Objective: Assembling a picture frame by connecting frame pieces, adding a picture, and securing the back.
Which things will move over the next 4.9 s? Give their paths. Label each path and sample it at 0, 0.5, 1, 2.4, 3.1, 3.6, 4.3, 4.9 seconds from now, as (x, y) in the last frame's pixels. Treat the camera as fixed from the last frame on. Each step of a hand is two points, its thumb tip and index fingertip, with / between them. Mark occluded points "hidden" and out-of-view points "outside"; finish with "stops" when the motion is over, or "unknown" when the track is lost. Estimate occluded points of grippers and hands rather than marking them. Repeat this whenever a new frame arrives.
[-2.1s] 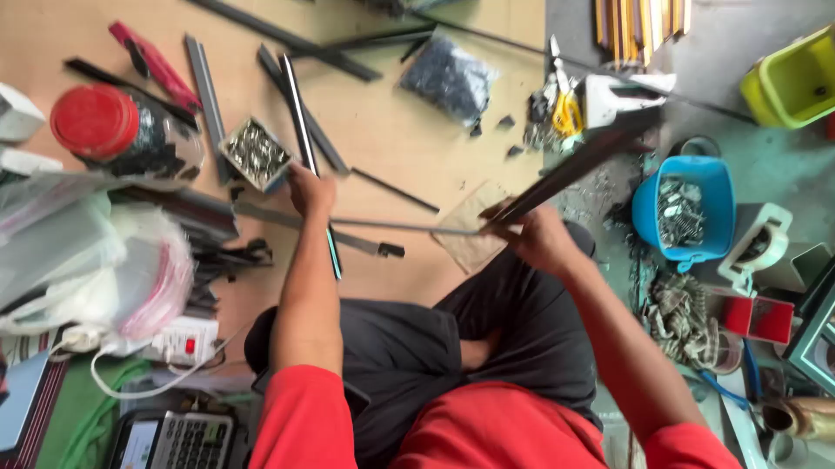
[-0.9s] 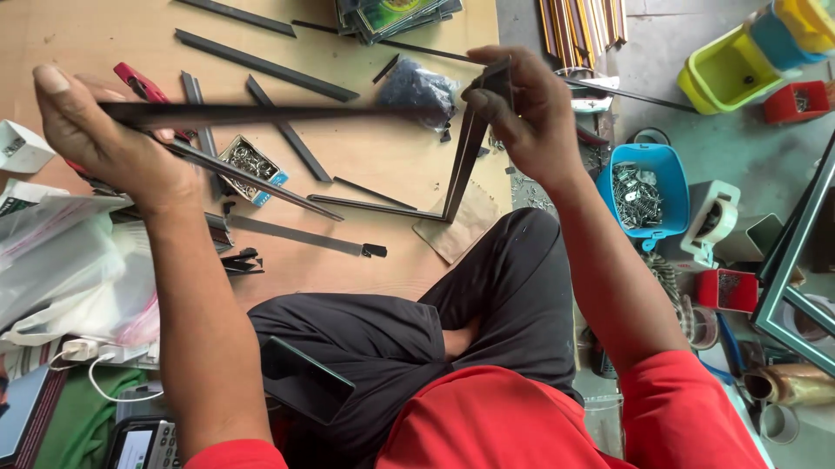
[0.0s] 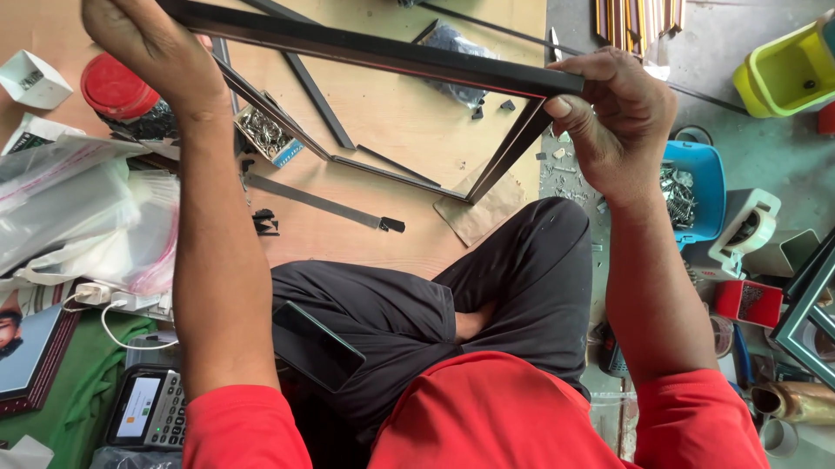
black picture frame: (378, 59) (387, 47) (493, 64) (361, 28) (364, 33) (362, 26) (369, 37) (374, 27)
right hand: (551, 101)/(558, 82) (548, 89)/(558, 64) (544, 71)/(554, 54) (575, 47)/(546, 53) (550, 79)/(561, 51) (558, 60)/(564, 42) (544, 88)/(553, 58) (546, 83)/(556, 60)

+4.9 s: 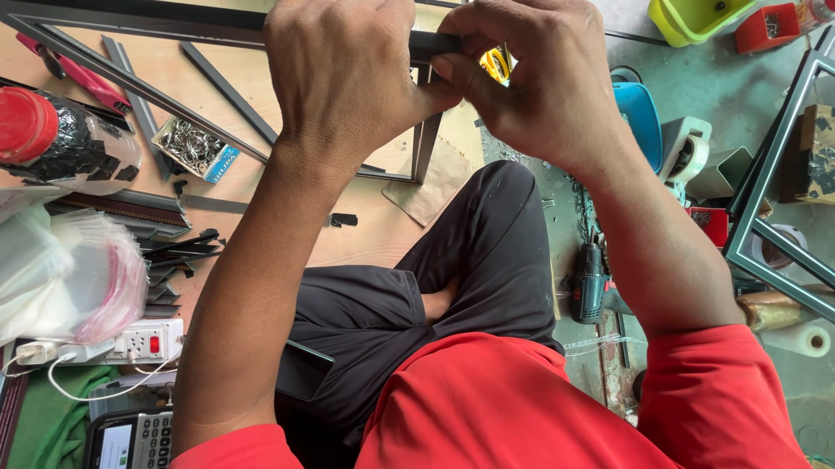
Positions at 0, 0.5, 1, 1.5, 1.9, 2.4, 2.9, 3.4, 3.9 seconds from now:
black picture frame: (248, 31) (247, 39) (404, 65) (411, 55) (247, 39) (247, 53) stops
small metal nail: hidden hidden hidden hidden (594, 81) (444, 34) (439, 47) (428, 54) hidden
left hand: (452, 70)/(397, 33) (460, 56)/(397, 47) (429, 68)/(364, 68) (418, 60)/(367, 64) (458, 48)/(383, 47) (474, 72)/(388, 75) (462, 74)/(389, 67) stops
right hand: (449, 67)/(454, 42) (553, 32)/(543, 33) (593, 158)/(588, 156) (620, 144)/(617, 126) (611, 80)/(608, 75) (494, 11)/(471, 25) (458, 49)/(464, 53) (467, 54)/(459, 58) (452, 96)/(469, 66)

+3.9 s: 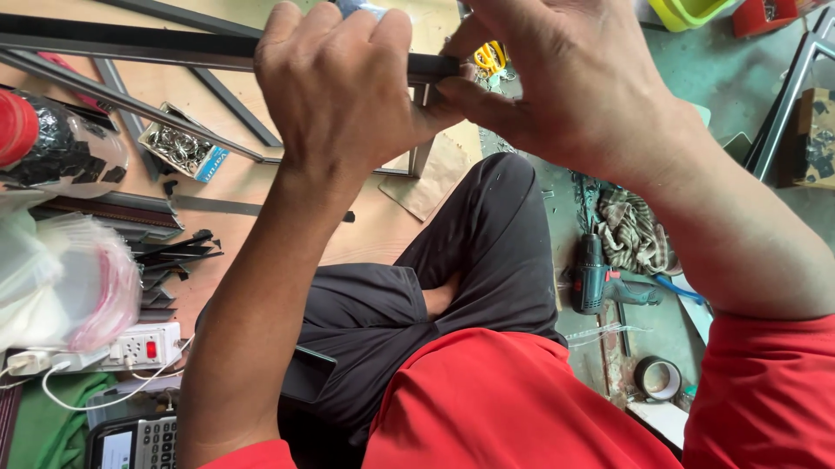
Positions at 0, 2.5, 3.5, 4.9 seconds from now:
black picture frame: (241, 55) (257, 69) (261, 62) (466, 92)
wooden-handled hammer: hidden hidden (636, 46) (584, 258)
left hand: (466, 68)/(385, 61) (494, 81)/(402, 83) (504, 93)/(402, 84) (467, 77)/(479, 31)

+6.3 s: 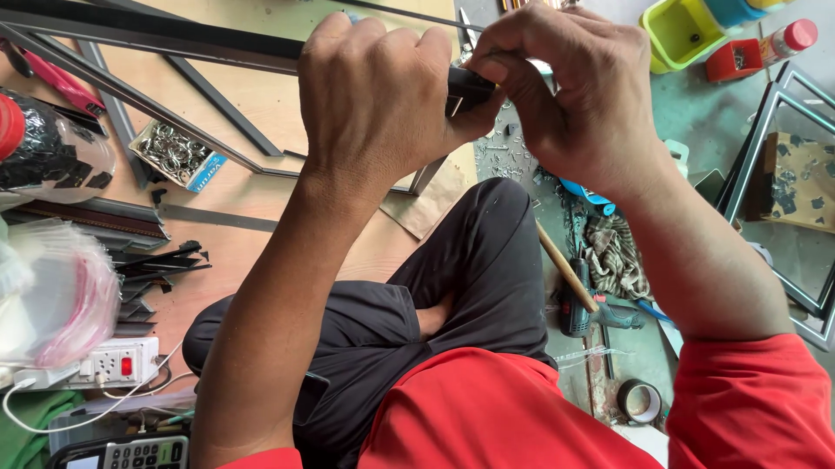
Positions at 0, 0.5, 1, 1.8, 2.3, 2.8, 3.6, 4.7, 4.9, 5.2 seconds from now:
black picture frame: (274, 55) (281, 52) (280, 51) (303, 72) (296, 72) (301, 64) (304, 72) (363, 148) (353, 223) (405, 219)
wooden-handled hammer: (569, 271) (569, 271) (569, 271) (741, 58) hidden hidden hidden (637, 352) (637, 352) hidden
small metal nail: (467, 63) (472, 61) (476, 60) (492, 90) hidden hidden hidden hidden hidden hidden
left hand: (500, 91)/(427, 69) (480, 94)/(428, 68) (497, 89)/(423, 73) (516, 89)/(435, 89) (530, 93)/(439, 91) (529, 92)/(437, 86) (536, 111)/(437, 97) outside outside/(41, 159) (143, 157)/(161, 157)
right hand: (502, 58)/(498, 66) (502, 68)/(504, 66) (564, 185)/(579, 171) (745, 113)/(746, 58) unknown

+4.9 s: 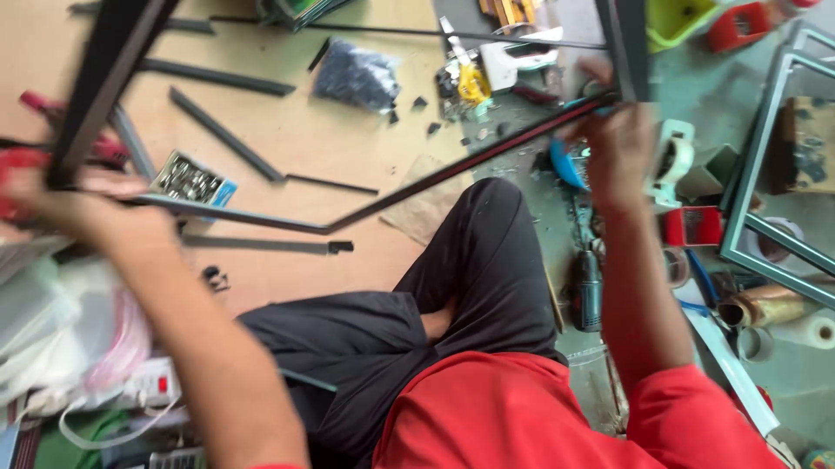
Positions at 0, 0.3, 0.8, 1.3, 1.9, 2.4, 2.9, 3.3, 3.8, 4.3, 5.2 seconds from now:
black picture frame: (352, 215) (406, 211) (228, 82) (219, 129) (240, 122) (236, 128) (240, 112) (225, 102) (240, 104) (223, 75) (223, 76)
left hand: (12, 177)/(80, 178) (170, 174)/(186, 173) (399, 133)/(385, 64) (412, 122)/(409, 73) (437, 143)/(428, 102) (429, 144)/(427, 102) (432, 145)/(422, 107) (441, 163)/(386, 101) (458, 125)/(385, 111) (433, 85)/(361, 71) (423, 71)/(361, 71)
right hand: (615, 113)/(613, 81) (642, 79)/(645, 46) (430, 121)/(451, 87) (422, 121)/(427, 86) (453, 95)/(435, 100) (470, 122)/(456, 90) (455, 135)/(451, 106) (446, 114)/(447, 88) (436, 130)/(435, 94) (412, 91)/(410, 64) (569, 71)/(567, 65)

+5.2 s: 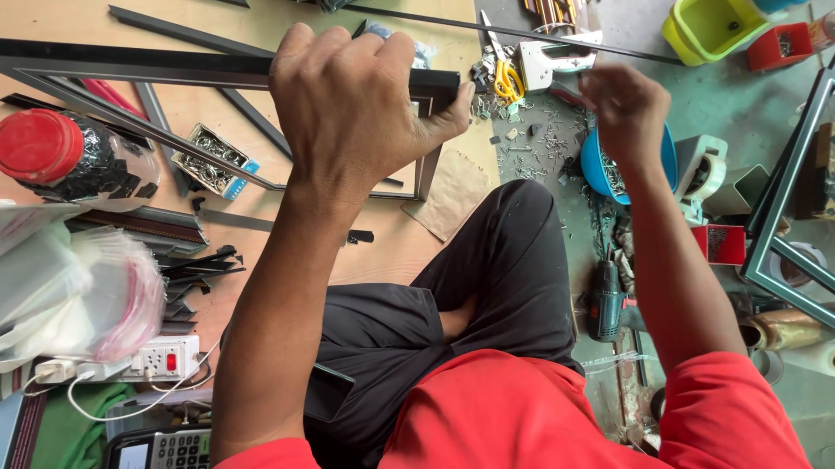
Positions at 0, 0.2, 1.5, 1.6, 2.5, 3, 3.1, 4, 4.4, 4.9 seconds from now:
small metal nail: hidden hidden hidden (598, 70) (440, 85) hidden hidden hidden hidden hidden
left hand: (456, 81)/(391, 76) (454, 83)/(383, 81) (458, 88)/(389, 83) (457, 92)/(389, 85) (479, 102)/(388, 87) (459, 106)/(398, 89) (460, 112)/(396, 88) (452, 78)/(387, 73) (470, 79)/(391, 75) (477, 100)/(389, 96)
right hand: (594, 85)/(593, 79) (620, 156)/(627, 155) (619, 94)/(621, 80) (614, 69)/(611, 63) (465, 79)/(460, 79) (466, 92)/(464, 72) (459, 111)/(443, 52) (576, 225)/(590, 209) (587, 243)/(592, 234) (706, 125)/(703, 69)

